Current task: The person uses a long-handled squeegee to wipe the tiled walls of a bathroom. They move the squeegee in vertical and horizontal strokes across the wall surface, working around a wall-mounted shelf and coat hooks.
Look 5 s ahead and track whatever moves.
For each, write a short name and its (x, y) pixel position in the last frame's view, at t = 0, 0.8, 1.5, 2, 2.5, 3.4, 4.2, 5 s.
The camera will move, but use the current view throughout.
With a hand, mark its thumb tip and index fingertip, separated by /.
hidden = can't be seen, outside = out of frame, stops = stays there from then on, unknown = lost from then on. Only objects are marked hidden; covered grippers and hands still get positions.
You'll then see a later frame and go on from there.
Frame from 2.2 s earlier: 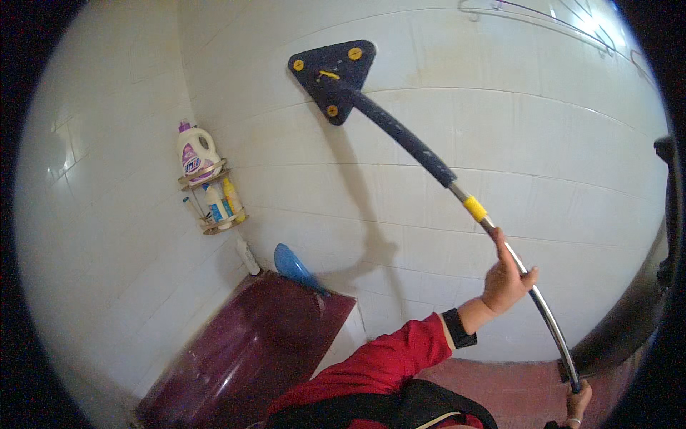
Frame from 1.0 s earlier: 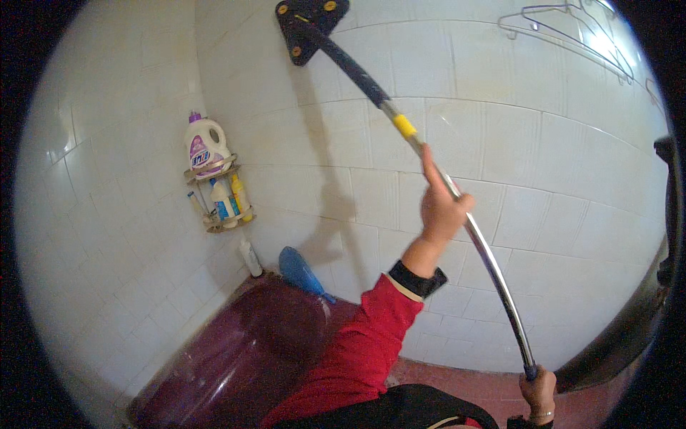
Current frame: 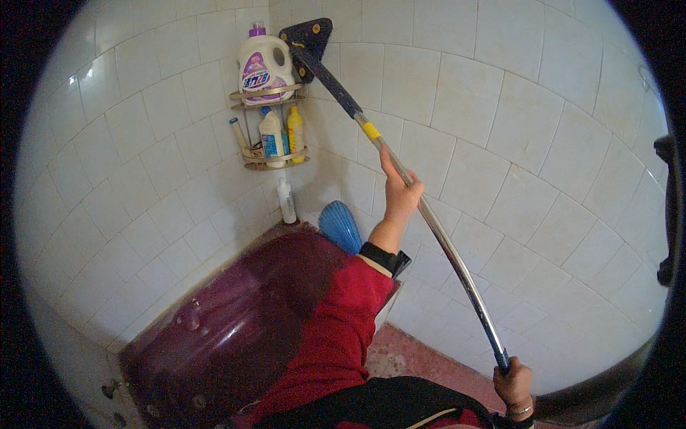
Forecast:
long-handled squeegee mop with triangular head: (379, 142) (457, 185) (536, 285) (429, 205) (428, 212) (516, 286) (543, 155) (609, 222)
left hand: (416, 181)/(381, 147) (475, 195)/(448, 168) (549, 320)/(554, 293) (441, 219)/(425, 187) (438, 224)/(419, 192) (532, 316)/(533, 289) (553, 173)/(552, 143) (612, 257)/(624, 238)
right hand: (498, 369)/(507, 368) (499, 374)/(505, 374) outside (504, 380)/(510, 376) (513, 381)/(519, 384) (526, 398)/(531, 403) (538, 311)/(543, 321) (539, 358)/(538, 364)

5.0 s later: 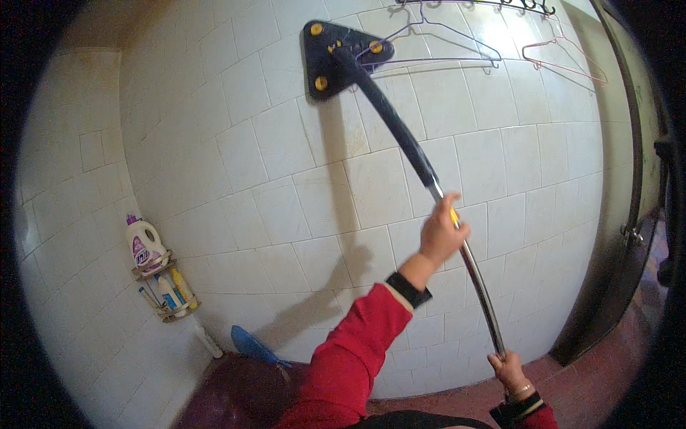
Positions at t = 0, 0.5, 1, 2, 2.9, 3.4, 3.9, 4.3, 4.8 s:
long-handled squeegee mop with triangular head: (439, 196) (417, 116) (445, 153) (415, 264) (557, 188) (566, 198) (463, 236) (511, 178) (551, 158)
left hand: (461, 223)/(455, 195) (412, 83)/(405, 64) (463, 180)/(457, 154) (428, 265)/(420, 244) (564, 210)/(566, 191) (568, 205)/(571, 183) (479, 239)/(481, 213) (518, 184)/(519, 163) (556, 163)/(555, 146)
right hand: (489, 357)/(497, 360) (455, 254)/(454, 272) (481, 329)/(479, 344) (477, 374)/(484, 377) (542, 353)/(534, 369) (546, 355)/(532, 376) (500, 394)/(501, 403) (527, 352)/(524, 367) (554, 334)/(546, 354)

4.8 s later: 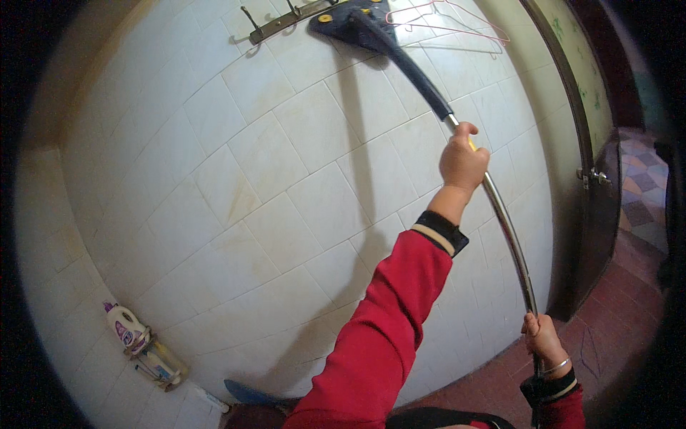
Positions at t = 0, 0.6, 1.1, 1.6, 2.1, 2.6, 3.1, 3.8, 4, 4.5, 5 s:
long-handled squeegee mop with triangular head: (472, 146) (486, 169) (380, 330) (323, 251) (242, 187) (248, 128) (360, 45) (298, 99) (322, 90) (429, 34) (443, 33)
left hand: (479, 149)/(474, 131) (489, 173)/(487, 152) (403, 340)/(392, 327) (331, 256)/(321, 238) (329, 348)/(342, 333) (357, 337)/(378, 333) (367, 244)/(377, 261) (396, 294)/(418, 302) (416, 276)/(435, 284) (471, 183)/(481, 204) (463, 205)/(470, 223)
right hand: (526, 314)/(525, 334) (509, 336)/(505, 357) (477, 412)/(492, 407) (416, 378)/(425, 380) (270, 251)/(285, 263) (267, 158)/(282, 175) (354, 91)/(363, 95) (329, 154)/(338, 126) (349, 136)/(358, 114) (428, 65)/(437, 63) (434, 71)/(446, 71)

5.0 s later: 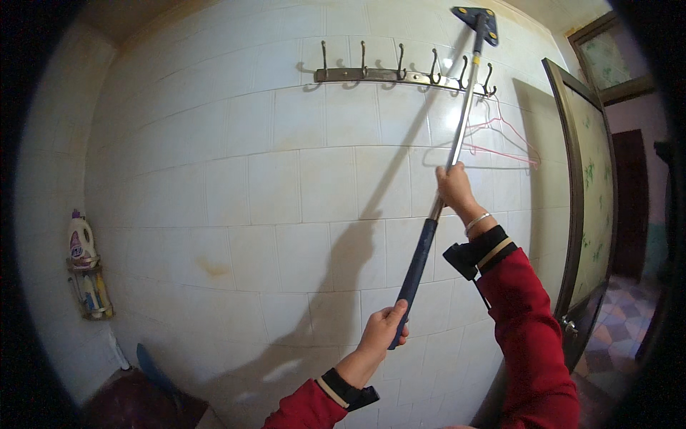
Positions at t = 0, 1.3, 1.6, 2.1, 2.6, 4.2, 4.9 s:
long-handled squeegee mop with triangular head: (460, 134) (487, 127) (438, 113) (333, 146) (440, 113) (441, 108) (516, 151)
left hand: (403, 302)/(405, 321) (442, 279)/(439, 303) (397, 288)/(398, 307) (386, 352)/(396, 364) (461, 316)/(460, 334) (491, 323)/(493, 336) (474, 349)/(470, 361)
right hand: (439, 168)/(452, 172) (470, 146)/(473, 156) (422, 134)/(429, 136) (342, 193)/(354, 184) (434, 141)/(441, 144) (432, 139)/(434, 136) (496, 177)/(501, 179)

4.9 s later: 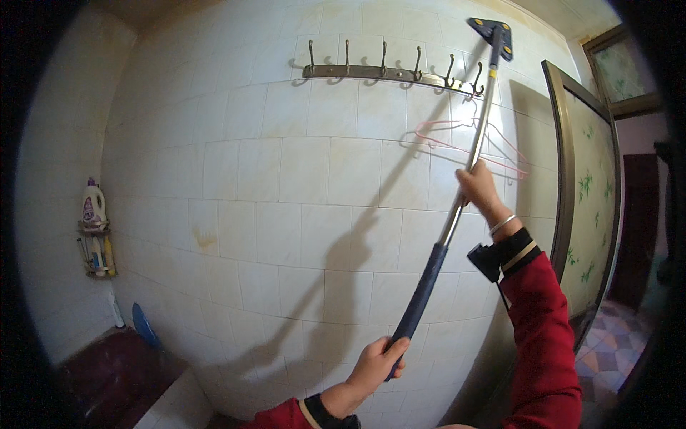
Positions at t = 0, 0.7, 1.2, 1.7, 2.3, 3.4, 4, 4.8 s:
long-handled squeegee mop with triangular head: (477, 145) (317, 177) (428, 152) (444, 169) (319, 194) (397, 182) (334, 145) (491, 125)
left hand: (406, 340)/(404, 352) (360, 388)/(368, 403) (394, 357)/(393, 374) (352, 359)/(352, 373) (347, 393)/(356, 404) (340, 387)/(341, 399) (377, 360)/(389, 375) (434, 359)/(428, 354)
right hand: (461, 171)/(468, 175) (320, 227)/(330, 217) (417, 181)/(421, 177) (422, 195)/(430, 199) (320, 240)/(331, 232) (375, 218)/(387, 216) (335, 175)/(346, 168) (475, 111)/(477, 119)

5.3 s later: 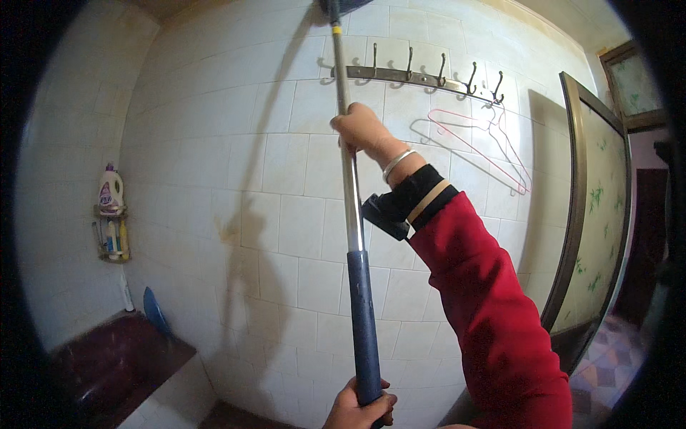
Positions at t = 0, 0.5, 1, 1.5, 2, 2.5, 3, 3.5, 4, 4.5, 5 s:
long-handled squeegee mop with triangular head: (346, 134) (456, 119) (482, 166) (369, 181) (480, 170) (432, 128) (415, 120) (512, 131) (407, 109) (428, 122) (536, 163)
left hand: (403, 391)/(398, 383) (457, 362)/(447, 353) (411, 366)/(404, 361) (425, 383)/(421, 382) (434, 390)/(426, 391) (433, 353)/(421, 358) (448, 330)/(439, 338) (493, 319)/(479, 325) (431, 324)/(420, 328) (445, 336)/(435, 338) (474, 334)/(459, 333)
right hand: (338, 121)/(342, 132) (439, 122)/(441, 129) (464, 180)/(470, 183) (371, 207)/(378, 200) (466, 196)/(470, 197) (417, 135)/(421, 141) (404, 140)/(408, 137) (497, 144)/(495, 144) (392, 127)/(395, 128) (419, 144)/(422, 139) (520, 175)/(520, 179)

